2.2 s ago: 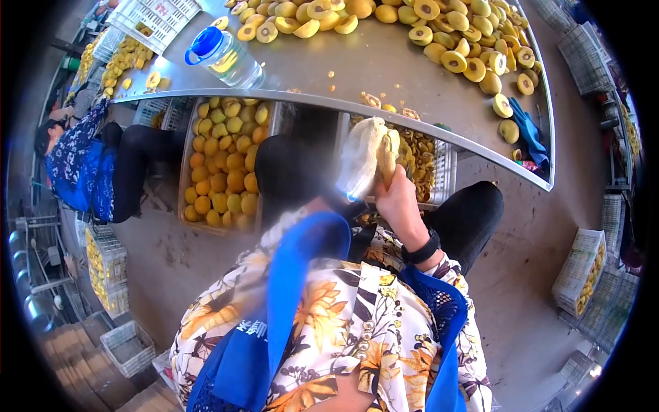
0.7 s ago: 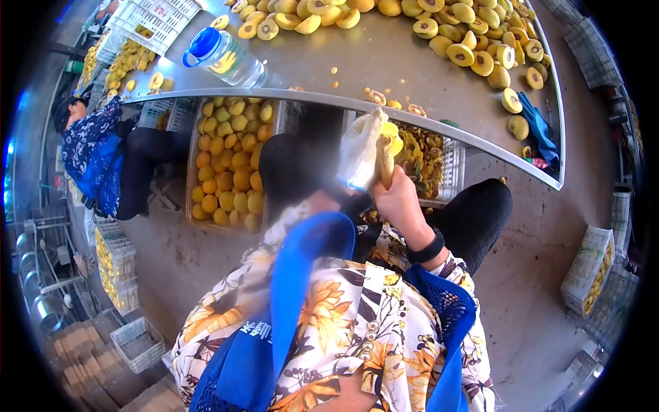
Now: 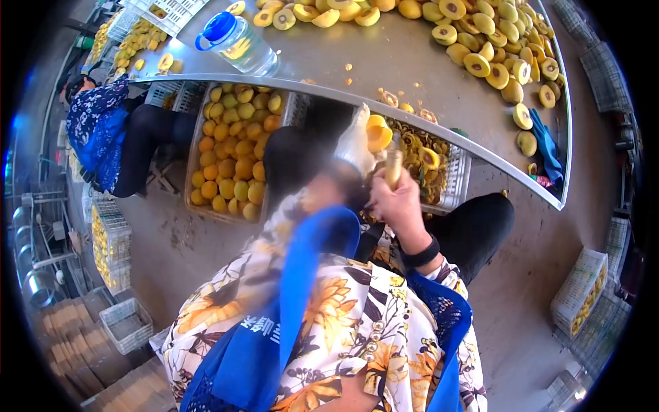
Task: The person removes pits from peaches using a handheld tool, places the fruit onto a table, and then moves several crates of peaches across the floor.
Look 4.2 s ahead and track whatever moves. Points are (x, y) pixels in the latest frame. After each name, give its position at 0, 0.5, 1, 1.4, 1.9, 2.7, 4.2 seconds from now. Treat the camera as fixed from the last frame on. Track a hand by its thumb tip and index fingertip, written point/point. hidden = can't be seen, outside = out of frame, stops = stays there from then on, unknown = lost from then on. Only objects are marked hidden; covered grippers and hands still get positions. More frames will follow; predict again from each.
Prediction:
wooden-handled pitting tool: (393, 167) (405, 133) (318, 154) (383, 172) (383, 177) (389, 163) (418, 145)
yellow peach half: (378, 135) (372, 154) (292, 166) hidden hidden hidden hidden
left hand: (368, 109)/(382, 122) (367, 127)/(376, 127) (288, 158)/(284, 142) (233, 108)/(237, 107) (272, 78)/(274, 77) (270, 118)/(264, 128) (403, 141)/(406, 131)
right hand: (377, 179)/(378, 177) (387, 145)/(396, 143) (314, 160)/(320, 150) (373, 179)/(377, 176) (371, 185)/(378, 183) (377, 170)/(385, 167) (409, 152)/(412, 139)

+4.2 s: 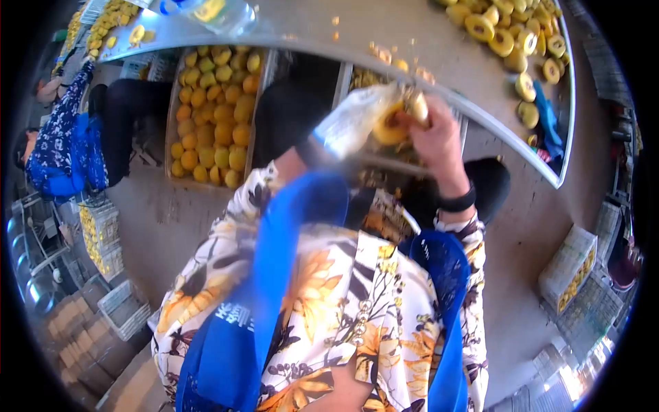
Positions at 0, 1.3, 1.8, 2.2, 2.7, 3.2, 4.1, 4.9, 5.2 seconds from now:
wooden-handled pitting tool: (416, 106) (401, 132) (389, 132) (378, 139) (366, 139) (396, 141) (367, 138) (353, 127) (334, 107)
yellow peach half: (390, 124) (402, 110) (383, 101) (381, 113) (381, 112) (258, 87) (171, 133) hidden hidden
left hand: (400, 101)/(403, 90) (398, 108)/(395, 90) (387, 88)/(386, 79) (383, 82)/(385, 94) (371, 80)/(382, 96) (223, 71)/(253, 69) (165, 121)/(167, 120) (184, 135)/(182, 134) (185, 141)/(185, 138)
right hand: (405, 113)/(409, 99) (390, 150)/(401, 150) (376, 142)/(379, 140) (367, 150)/(369, 153) (366, 151)/(360, 146) (385, 144)/(389, 146) (358, 145)/(366, 146) (344, 135)/(354, 132) (325, 117)/(337, 111)

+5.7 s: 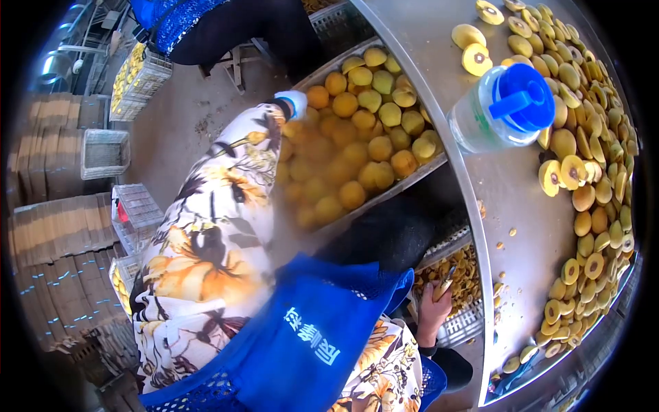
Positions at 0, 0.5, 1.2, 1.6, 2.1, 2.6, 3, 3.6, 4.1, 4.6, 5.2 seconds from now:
wooden-handled pitting tool: (443, 286) (443, 291) (441, 273) (526, 318) (514, 315) (506, 314) stops
left hand: (307, 118)/(298, 110) (392, 131)/(381, 122) (414, 130)/(408, 101) (290, 109)/(289, 96) (282, 177)/(273, 167) (509, 285)/(529, 274) (509, 280)/(522, 248) (507, 262)/(519, 241) (514, 249)/(519, 222) (517, 241)/(517, 217) (368, 377)/(369, 367)
right hand: (430, 285)/(436, 284) (429, 291)/(437, 288) (428, 272)/(438, 269) (516, 320)/(526, 318) (508, 312)/(514, 302) (508, 365)/(520, 363) (504, 362)/(509, 355) (502, 357)/(511, 348) (500, 357)/(511, 347) (498, 357)/(510, 349) (431, 397)/(442, 389)

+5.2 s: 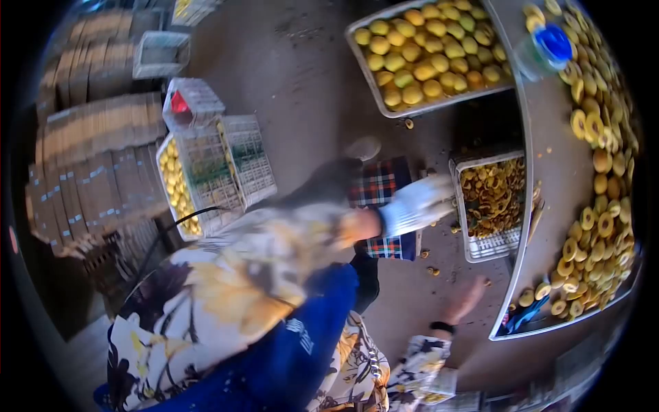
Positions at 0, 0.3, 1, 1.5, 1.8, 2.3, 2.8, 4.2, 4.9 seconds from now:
white crate of peaches: (432, 54) (432, 54) (432, 54) (432, 54) (432, 54) (410, 52) (414, 54) (321, 100) (302, 113)
left hand: (445, 210)/(448, 199) (269, 249)/(271, 240) (188, 177)/(193, 175) (206, 124)/(211, 118) (251, 76)/(255, 71) (347, 46)/(344, 47) (361, 52)/(362, 50) (269, 145)/(270, 140) (265, 145)/(266, 147)
right hand: (471, 285)/(481, 279) (381, 306)/(382, 305) (316, 277)/(322, 275) (321, 220)/(330, 220) (380, 140)/(386, 146) (410, 102)/(412, 112) (411, 103)/(412, 111) (312, 164)/(322, 162) (347, 128)/(357, 126)

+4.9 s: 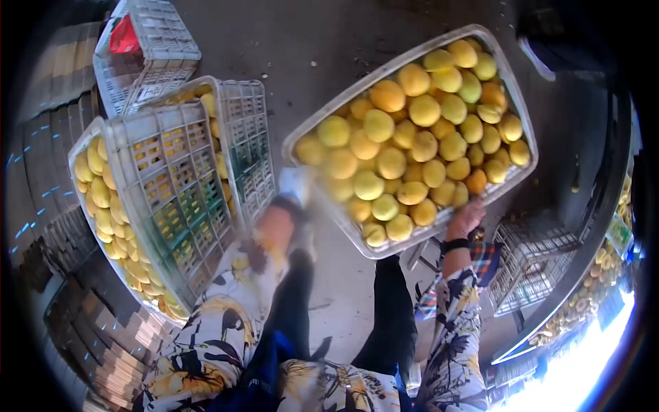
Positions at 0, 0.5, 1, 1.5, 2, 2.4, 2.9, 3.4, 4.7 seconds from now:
white crate of peaches: (412, 142) (386, 154) (326, 159) stops
left hand: (313, 168)/(309, 170) (311, 201)/(308, 197) (289, 248)/(292, 244) (284, 275)/(286, 269) (219, 375)/(217, 365) (219, 404)/(216, 397) (182, 363)/(184, 359) outside outside/(409, 409)
right hand: (469, 196)/(478, 196) (475, 189)/(477, 188) (410, 153)/(417, 154) (403, 165)/(417, 163) (429, 344)/(435, 340) (429, 390)/(430, 388) (357, 407)/(359, 405) outside (499, 394)/(498, 392)

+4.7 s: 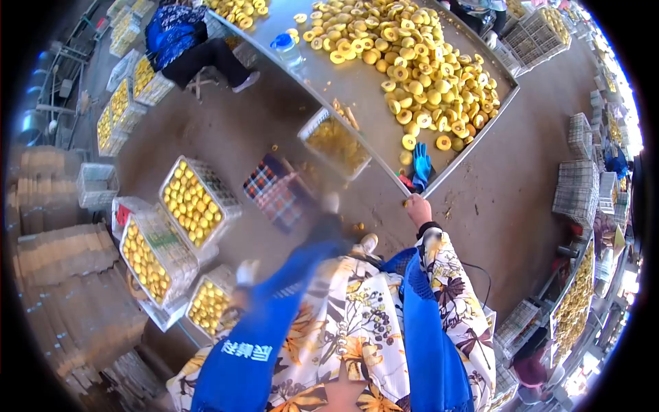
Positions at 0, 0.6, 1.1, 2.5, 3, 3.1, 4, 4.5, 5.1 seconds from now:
wooden-handled pitting tool: (351, 117) (351, 117) (354, 114) (444, 133) (446, 142) (440, 133) (380, 131) (367, 132) (357, 142)
yellow peach half: hidden hidden hidden (444, 124) (434, 139) (427, 130) (374, 119) (360, 114) (352, 125)
left hand: (261, 270)/(255, 261) (284, 268)/(278, 261) (301, 268)/(300, 272) (340, 216)/(337, 213) (390, 159)/(388, 152) (406, 134)/(405, 130) (360, 111)/(370, 116) (348, 107)/(356, 110) (342, 110)/(349, 116)
right hand: (409, 201)/(410, 202) (363, 132)/(365, 132) (354, 117)/(359, 113) (441, 139)/(447, 132) (436, 138)/(437, 144) (430, 129)/(429, 134) (382, 138)/(387, 135) (366, 139)/(370, 137) (358, 150)/(359, 147)

